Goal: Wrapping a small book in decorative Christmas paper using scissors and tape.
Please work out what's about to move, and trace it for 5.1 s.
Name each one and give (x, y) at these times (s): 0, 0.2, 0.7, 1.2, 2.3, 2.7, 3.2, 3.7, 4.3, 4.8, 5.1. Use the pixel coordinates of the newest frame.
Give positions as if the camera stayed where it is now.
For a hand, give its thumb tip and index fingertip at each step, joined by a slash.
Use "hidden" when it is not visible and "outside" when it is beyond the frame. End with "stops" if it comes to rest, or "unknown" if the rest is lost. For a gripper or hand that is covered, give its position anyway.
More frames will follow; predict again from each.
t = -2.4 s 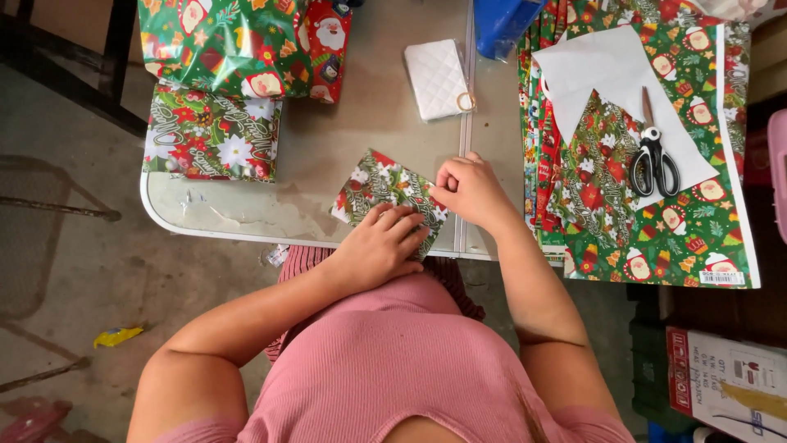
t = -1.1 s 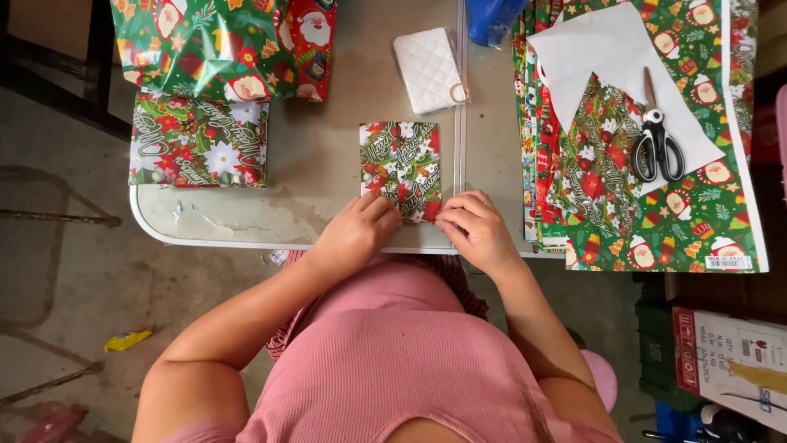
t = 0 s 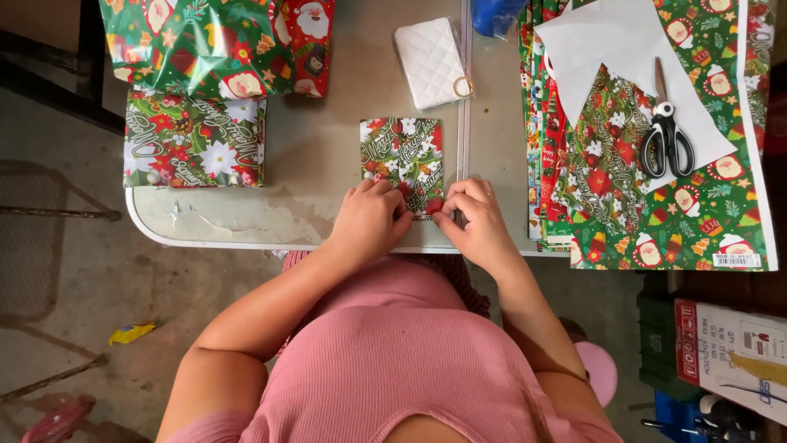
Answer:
left hand: (410, 216)/(396, 216) (409, 216)/(395, 217) (415, 222)/(403, 217) (418, 214)/(403, 214) (406, 213)/(395, 215) (409, 211)/(390, 213) (393, 218)/(377, 214) (381, 216)/(353, 206) (403, 244)/(412, 223) (364, 249)/(374, 226) (378, 248)/(373, 221)
right hand: (436, 215)/(446, 215) (434, 217)/(448, 216) (443, 211)/(449, 213) (440, 219)/(448, 214) (428, 217)/(430, 217) (420, 217)/(429, 214) (425, 216)/(434, 213) (422, 216)/(434, 215) (409, 215)/(435, 214) (432, 216)/(455, 220) (451, 216)/(468, 222)

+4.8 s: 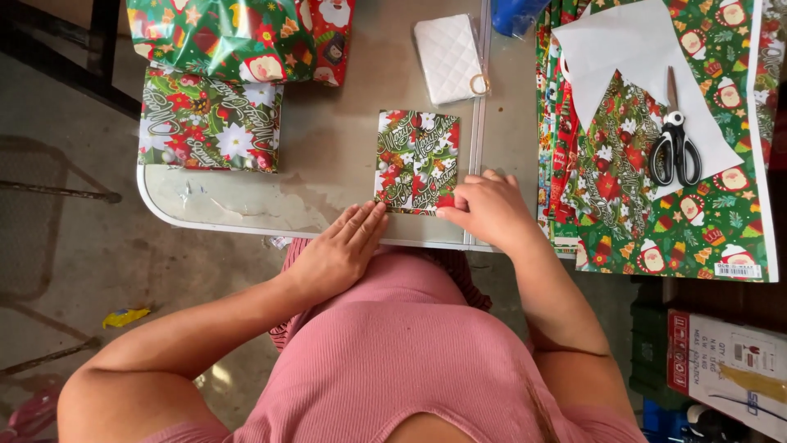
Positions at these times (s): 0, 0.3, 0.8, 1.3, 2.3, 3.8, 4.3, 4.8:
strip of clear tape: hidden hidden hidden (554, 33) (562, 46) (413, 189) stops
left hand: (375, 243)/(386, 220) (388, 243)/(386, 215) (400, 233)/(394, 205) (426, 171)/(420, 153) (563, 14)/(559, 8) (393, 221)/(393, 185) stops
right hand: (443, 213)/(465, 219) (461, 215)/(478, 222) outside (548, 57)/(541, 63) (537, 70)/(532, 84) (431, 220)/(429, 201) (429, 221)/(431, 200) (428, 224)/(447, 201)

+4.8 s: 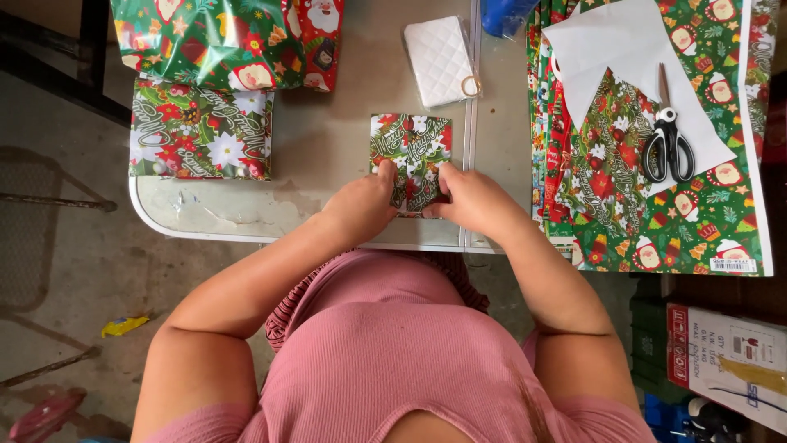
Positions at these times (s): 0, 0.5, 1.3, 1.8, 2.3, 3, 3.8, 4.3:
strip of clear tape: (413, 187) (416, 201) (399, 208) (410, 205) hidden hidden hidden hidden
left hand: (390, 210)/(388, 180) (390, 210)/(387, 181) (391, 210)/(372, 155) (401, 264)/(412, 200) (378, 193)/(358, 155) (398, 114)/(403, 77) (398, 199)/(400, 178) (407, 201)/(405, 182)
right hand: (427, 217)/(445, 193) (433, 204)/(452, 187) (398, 212)/(419, 191) (405, 207)/(422, 189) (434, 183)/(440, 176) (439, 212)/(481, 147) (419, 205)/(450, 157) (435, 201)/(451, 159)

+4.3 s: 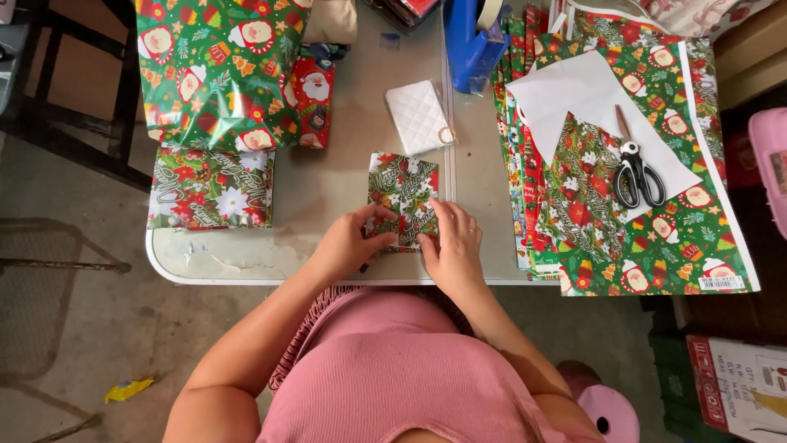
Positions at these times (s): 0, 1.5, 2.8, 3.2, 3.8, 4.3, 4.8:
floral Christmas wrapping paper pouch: (403, 202) (455, 84) (438, 88) (439, 90) (441, 93) (438, 90) (459, 115)
black and white handled scissors: (632, 156) (631, 155) (491, 213) (491, 212) (490, 213) (525, 202) (593, 202)
left hand: (393, 238)/(391, 221) (449, 150)/(453, 130) (427, 161)/(427, 131) (428, 161)/(430, 133) (428, 162)/(431, 133) (427, 159)/(428, 129) (440, 176)/(445, 149)
right hand: (420, 237)/(431, 198) (637, 174)/(650, 165) (477, 241)/(473, 207) (476, 241)/(472, 208) (472, 241)/(471, 212) (501, 222)/(514, 202) (564, 197)/(559, 192)

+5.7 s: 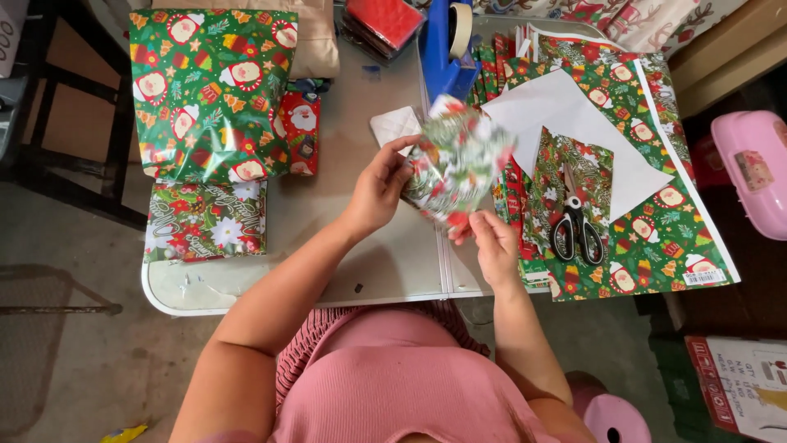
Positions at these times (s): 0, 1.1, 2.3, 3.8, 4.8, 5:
floral Christmas wrapping paper pouch: (455, 166) (393, 232) (403, 212) (394, 203) (400, 196) (404, 192)
small white quilted book with ring: (396, 128) (406, 138) (456, 116) (416, 133) hidden hidden
left hand: (406, 169)/(414, 138) (421, 244)/(437, 210) (412, 165)/(408, 166) (411, 157)/(408, 153) (398, 137)/(396, 137) (406, 150)/(403, 151)
right hand: (472, 214)/(456, 230) (407, 168)/(424, 147) (447, 130)/(454, 121) (432, 147)/(432, 128) (442, 152)/(441, 140) (438, 153)/(442, 160)

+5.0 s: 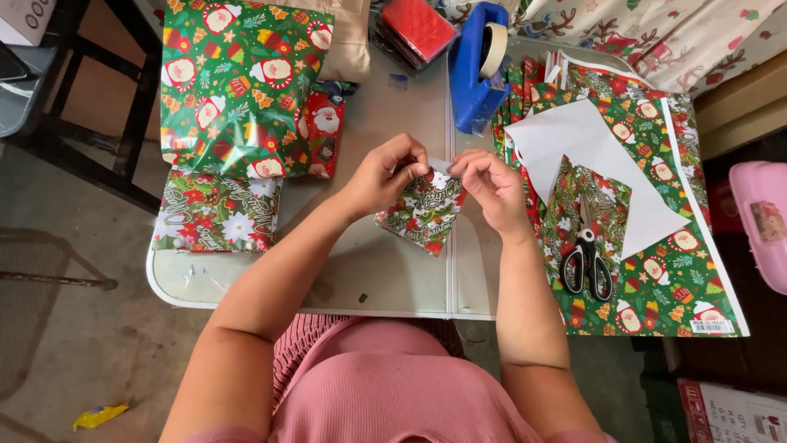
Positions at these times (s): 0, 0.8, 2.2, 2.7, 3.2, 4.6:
floral Christmas wrapping paper pouch: (423, 209) (409, 229) (418, 217) (415, 220) stops
left hand: (430, 167)/(427, 167) (431, 182)/(422, 151) (414, 217)/(411, 205) (411, 208)/(410, 208) (404, 212)/(399, 204) (420, 218)/(421, 210)
right hand: (463, 174)/(466, 181) (432, 196)/(440, 174) (451, 209)/(452, 203) (449, 211)/(448, 205) (446, 215)/(446, 209) (447, 213)/(437, 206)

